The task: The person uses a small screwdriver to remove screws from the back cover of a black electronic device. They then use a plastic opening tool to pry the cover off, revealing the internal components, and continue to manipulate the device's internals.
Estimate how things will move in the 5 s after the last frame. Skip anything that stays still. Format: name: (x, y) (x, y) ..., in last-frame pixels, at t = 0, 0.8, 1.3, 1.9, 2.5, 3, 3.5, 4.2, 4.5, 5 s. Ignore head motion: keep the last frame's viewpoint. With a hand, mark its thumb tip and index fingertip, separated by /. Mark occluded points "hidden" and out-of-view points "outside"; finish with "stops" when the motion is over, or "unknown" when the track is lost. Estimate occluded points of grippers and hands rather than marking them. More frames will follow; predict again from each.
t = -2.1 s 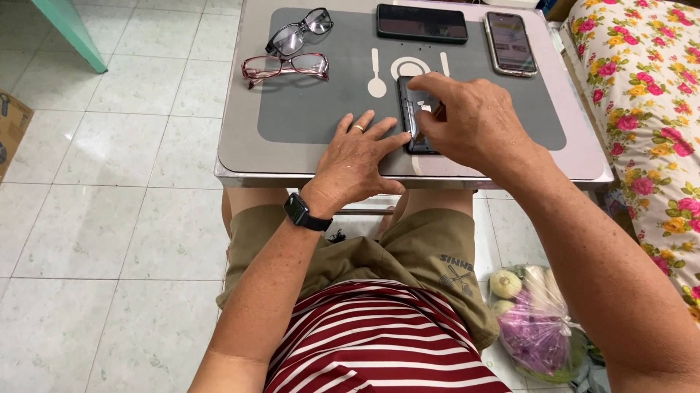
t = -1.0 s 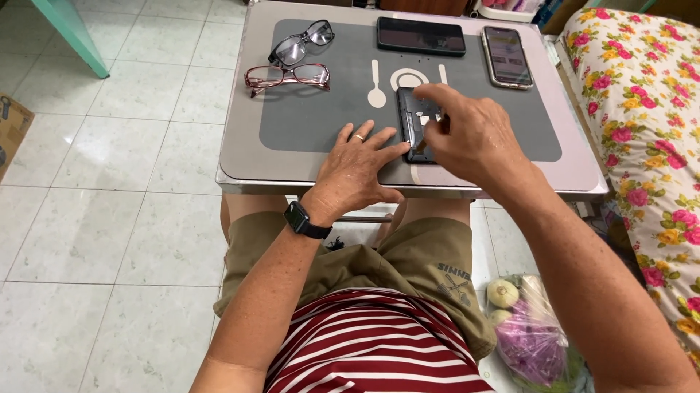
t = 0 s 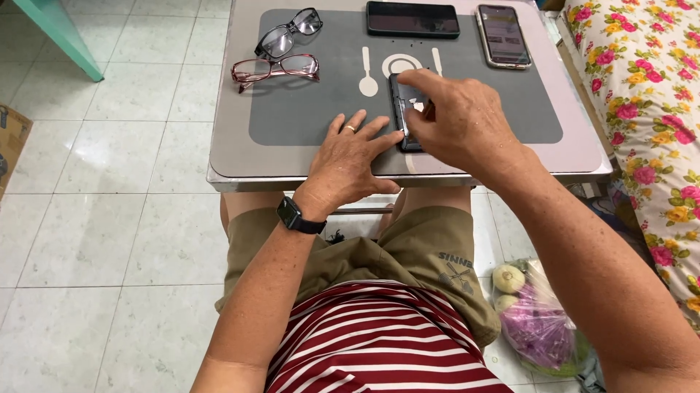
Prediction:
small brass-colored screwdriver: (424, 115) (426, 117) (437, 120) (429, 122) (427, 121) (438, 116) (464, 73) (446, 27) (439, 49) (436, 48)
tiny black screw: hidden hidden hidden hidden hidden hidden hidden (413, 35) (400, 59) (397, 61)
left hand: (395, 189)/(400, 136) (395, 189)/(401, 135) (395, 190)/(401, 136) (395, 190)/(400, 136) (395, 191)/(400, 136) (395, 190)/(400, 135) (390, 192)/(398, 139) (368, 49)/(372, 32) (385, 67)/(394, 52) (394, 67)/(400, 60)
right hand: (411, 109)/(400, 78) (443, 101)/(418, 79) (452, 105)/(430, 81) (424, 102)/(413, 91) (421, 104)/(412, 83) (452, 98)/(434, 78) (477, 56)/(472, 34) (456, 12)/outside (455, 31)/(450, 16) (450, 33)/(444, 19)

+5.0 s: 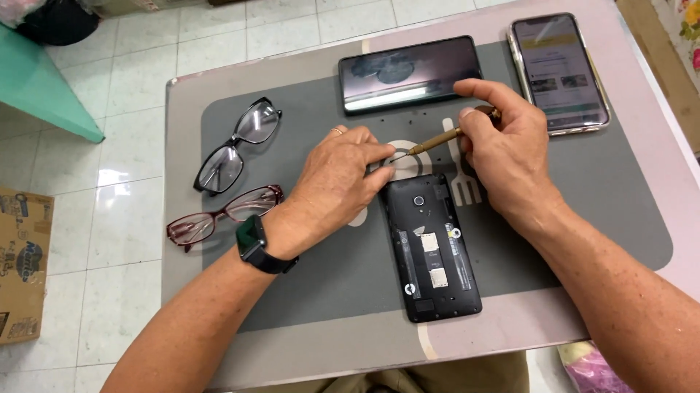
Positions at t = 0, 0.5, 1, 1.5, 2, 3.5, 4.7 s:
small brass-colored screwdriver: (446, 136) (481, 129) (531, 151) (529, 157) (547, 158) (444, 157) (462, 185)
left hand: (387, 170)/(395, 154) (396, 171)/(404, 164) (396, 170)/(395, 160) (393, 153)/(395, 161) (349, 202)/(356, 197) (382, 237)/(356, 208) (367, 227)/(376, 218)
right hand: (466, 115)/(455, 89) (502, 101)/(488, 81) (563, 113)/(530, 107) (535, 136)/(516, 95) (537, 148)/(545, 97) (431, 108)/(416, 104) (458, 134)/(451, 131)

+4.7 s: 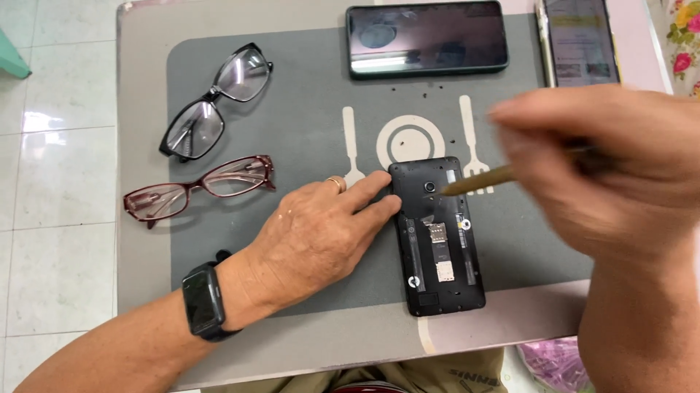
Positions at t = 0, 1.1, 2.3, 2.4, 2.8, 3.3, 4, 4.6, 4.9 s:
small brass-colored screwdriver: (503, 175) (448, 202) (444, 201) (433, 199) hidden hidden (430, 201) (429, 202) (424, 205)
left hand: (375, 211)/(387, 201) (353, 207)/(375, 204) (345, 208)/(394, 200) (343, 206)/(394, 201) (352, 208)/(397, 199) (357, 209)/(394, 201) (364, 210)/(389, 200) (353, 200)/(375, 203) (350, 202)/(377, 202)
right hand: (508, 114)/(501, 110) (451, 152)/(418, 168) (430, 184)/(395, 168) (422, 190)/(404, 172) (423, 192)/(374, 176) (423, 188)/(374, 193) (443, 190)/(390, 184) (430, 169)/(407, 162) (412, 177)/(406, 171)

